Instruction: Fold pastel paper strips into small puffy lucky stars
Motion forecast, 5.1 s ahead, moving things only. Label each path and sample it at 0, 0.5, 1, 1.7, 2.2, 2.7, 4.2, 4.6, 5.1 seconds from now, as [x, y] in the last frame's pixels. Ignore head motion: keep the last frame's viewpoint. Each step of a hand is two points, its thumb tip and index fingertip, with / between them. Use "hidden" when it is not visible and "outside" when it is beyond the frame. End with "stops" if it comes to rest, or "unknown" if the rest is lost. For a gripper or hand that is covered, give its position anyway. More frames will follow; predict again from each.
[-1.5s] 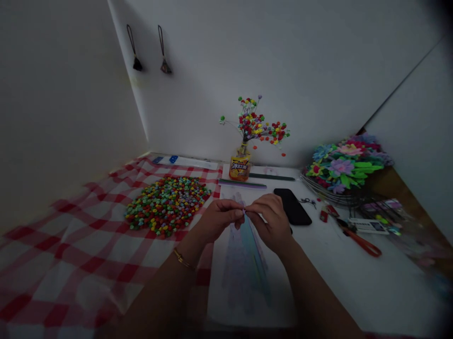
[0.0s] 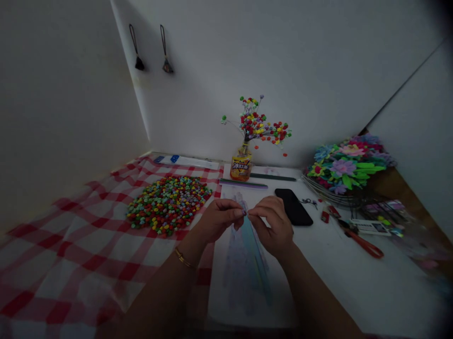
small lavender paper star: [246, 213] [244, 218] [245, 213] [245, 216] [244, 211] [244, 214] [245, 214] [232, 198] hidden
left hand: [243, 212]/[243, 214] [241, 220]/[242, 222] [244, 215]/[244, 211] [243, 218]/[244, 217] [242, 212]/[244, 210] [244, 215]/[243, 216] [243, 216]/[244, 213] [232, 198]/[233, 194] [188, 188]/[187, 189]
right hand: [251, 216]/[250, 214] [249, 221]/[247, 222] [250, 214]/[249, 214] [251, 218]/[248, 217] [250, 215]/[248, 214] [250, 216]/[247, 217] [250, 214]/[248, 214] [252, 204]/[251, 203] [252, 216]/[255, 219]

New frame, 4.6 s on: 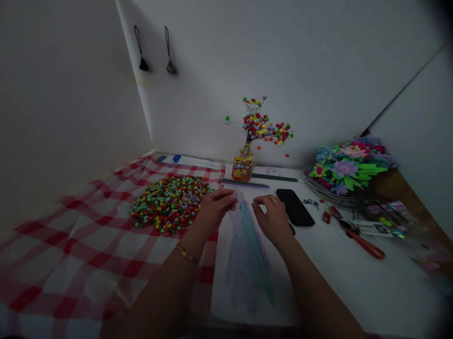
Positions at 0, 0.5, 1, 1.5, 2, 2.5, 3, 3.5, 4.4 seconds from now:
lavender paper strip: hidden hidden hidden hidden hidden [236, 225] [238, 224] [236, 213] [245, 209]
left hand: [235, 197]/[235, 194] [191, 188]/[190, 188] [231, 208]/[230, 206] [237, 223]/[238, 216] [236, 225]/[236, 215] [226, 213]/[227, 212] [232, 209]/[234, 215] [239, 206]/[238, 209] [249, 212]/[248, 214]
right hand: [255, 204]/[254, 203] [254, 215]/[257, 218] [248, 217]/[255, 220] [242, 219]/[249, 221] [249, 214]/[250, 219] [236, 229]/[242, 229] [242, 219]/[241, 221] [243, 216]/[244, 223] [254, 207]/[256, 203]

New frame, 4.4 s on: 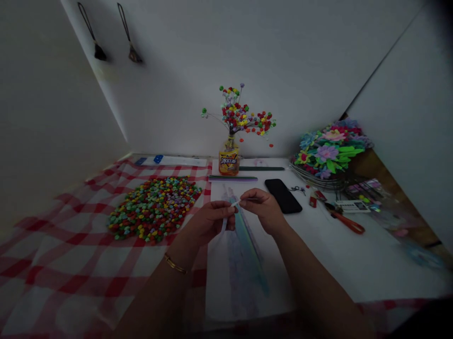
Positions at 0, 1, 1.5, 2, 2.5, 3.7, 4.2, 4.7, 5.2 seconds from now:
left hand: [235, 210]/[234, 211] [228, 201]/[234, 198] [233, 210]/[237, 217] [237, 207]/[237, 219] [231, 203]/[229, 210] [236, 212]/[232, 207] [233, 207]/[230, 205] stops
right hand: [240, 204]/[242, 199] [234, 209]/[231, 212] [237, 209]/[235, 214] [237, 209]/[235, 199] [238, 206]/[236, 202] [242, 206]/[236, 203] [239, 203]/[239, 200] [237, 207]/[238, 208] [241, 202]/[243, 203]

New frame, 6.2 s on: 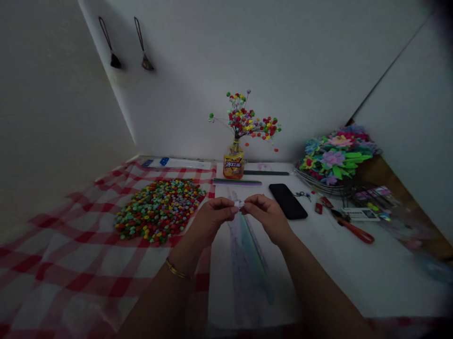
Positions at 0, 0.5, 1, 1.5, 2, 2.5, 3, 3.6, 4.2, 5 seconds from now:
right hand: [246, 206]/[245, 206] [239, 214]/[239, 217] [239, 215]/[239, 214] [241, 210]/[239, 209] [242, 206]/[243, 207] [242, 207]/[242, 208] [241, 208]/[242, 208] [243, 210]/[243, 213] stops

